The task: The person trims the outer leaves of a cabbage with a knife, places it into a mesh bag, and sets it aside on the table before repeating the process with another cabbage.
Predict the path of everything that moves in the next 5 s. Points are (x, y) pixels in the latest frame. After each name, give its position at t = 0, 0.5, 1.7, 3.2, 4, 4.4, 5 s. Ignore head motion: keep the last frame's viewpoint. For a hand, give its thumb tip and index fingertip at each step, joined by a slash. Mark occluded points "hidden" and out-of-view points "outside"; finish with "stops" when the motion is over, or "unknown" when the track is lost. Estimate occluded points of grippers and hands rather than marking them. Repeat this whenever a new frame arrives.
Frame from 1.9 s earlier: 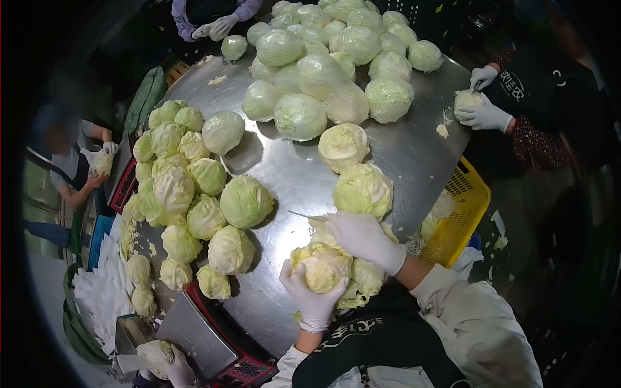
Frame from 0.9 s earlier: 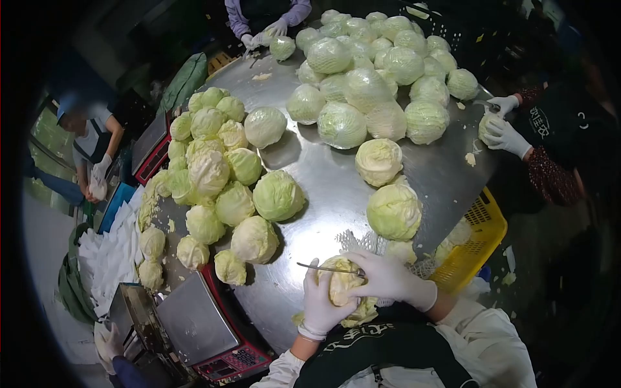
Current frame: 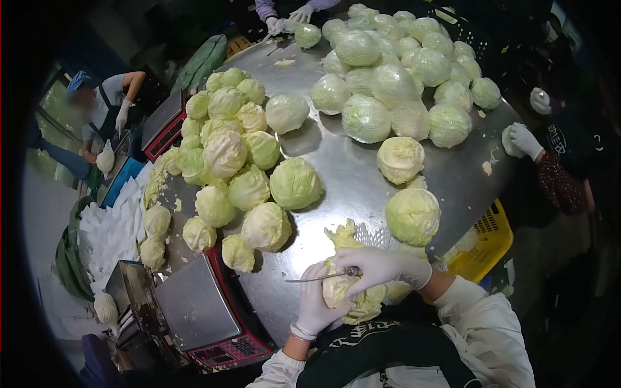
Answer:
curved trimming knife: (325, 277) (351, 226) (407, 275) hidden (432, 276) (435, 268) (377, 268)
small pale yellow cabbage: (342, 285) (337, 285) (355, 279) (299, 275) (257, 202) stops
large yellow-green cabbage: (412, 216) (412, 216) (412, 216) (412, 216) (412, 216) (411, 217) (361, 276)
pile of loose cabbage leaves: (380, 294) (380, 294) (455, 265) hidden hidden hidden hidden
left hand: (351, 303)/(327, 268) (348, 306)/(323, 271) (331, 285)/(344, 271) (263, 270)/(289, 255) (382, 243)/(364, 197) (417, 228)/(401, 191) (369, 286)/(338, 263)
right hand: (347, 294)/(338, 273) (358, 248)/(361, 231) (403, 296)/(407, 259) (425, 285)/(427, 276) (420, 305)/(420, 303) (430, 296)/(429, 284) (394, 293)/(393, 271)

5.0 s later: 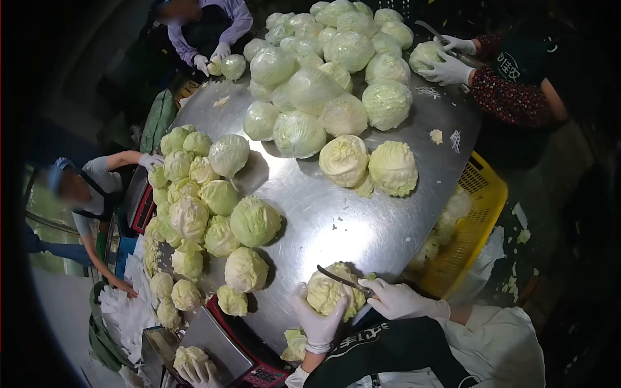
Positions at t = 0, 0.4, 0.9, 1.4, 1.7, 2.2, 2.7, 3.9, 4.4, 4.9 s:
curved trimming knife: (345, 281) (344, 276) (347, 280) (357, 287) (355, 266) (412, 256) (374, 265) hidden (315, 294) (327, 284)
large yellow-green cabbage: (335, 292) (340, 293) (344, 298) (347, 296) (351, 297) (330, 312) (347, 305) (333, 302) (329, 312) (330, 309)
broad green cabbage leaf: hidden hidden hidden hidden hidden (365, 277) (369, 291) (369, 291) hidden hidden
left hand: (343, 301)/(307, 286) (353, 300)/(320, 281) (358, 310)/(318, 287) (362, 308)/(326, 286) (367, 313)/(333, 289) (302, 328)/(314, 304) (335, 317)/(340, 275) (341, 319)/(304, 298) (349, 326)/(299, 307) (352, 325)/(299, 306)
right hand: (371, 301)/(364, 279) (373, 300)/(360, 277) (371, 294)/(363, 280) (379, 310)/(374, 286) (371, 277)/(366, 259) (425, 270)/(417, 259) (393, 285)/(387, 269) (351, 244)/(344, 225) (339, 316)/(337, 290) (340, 316)/(350, 293)

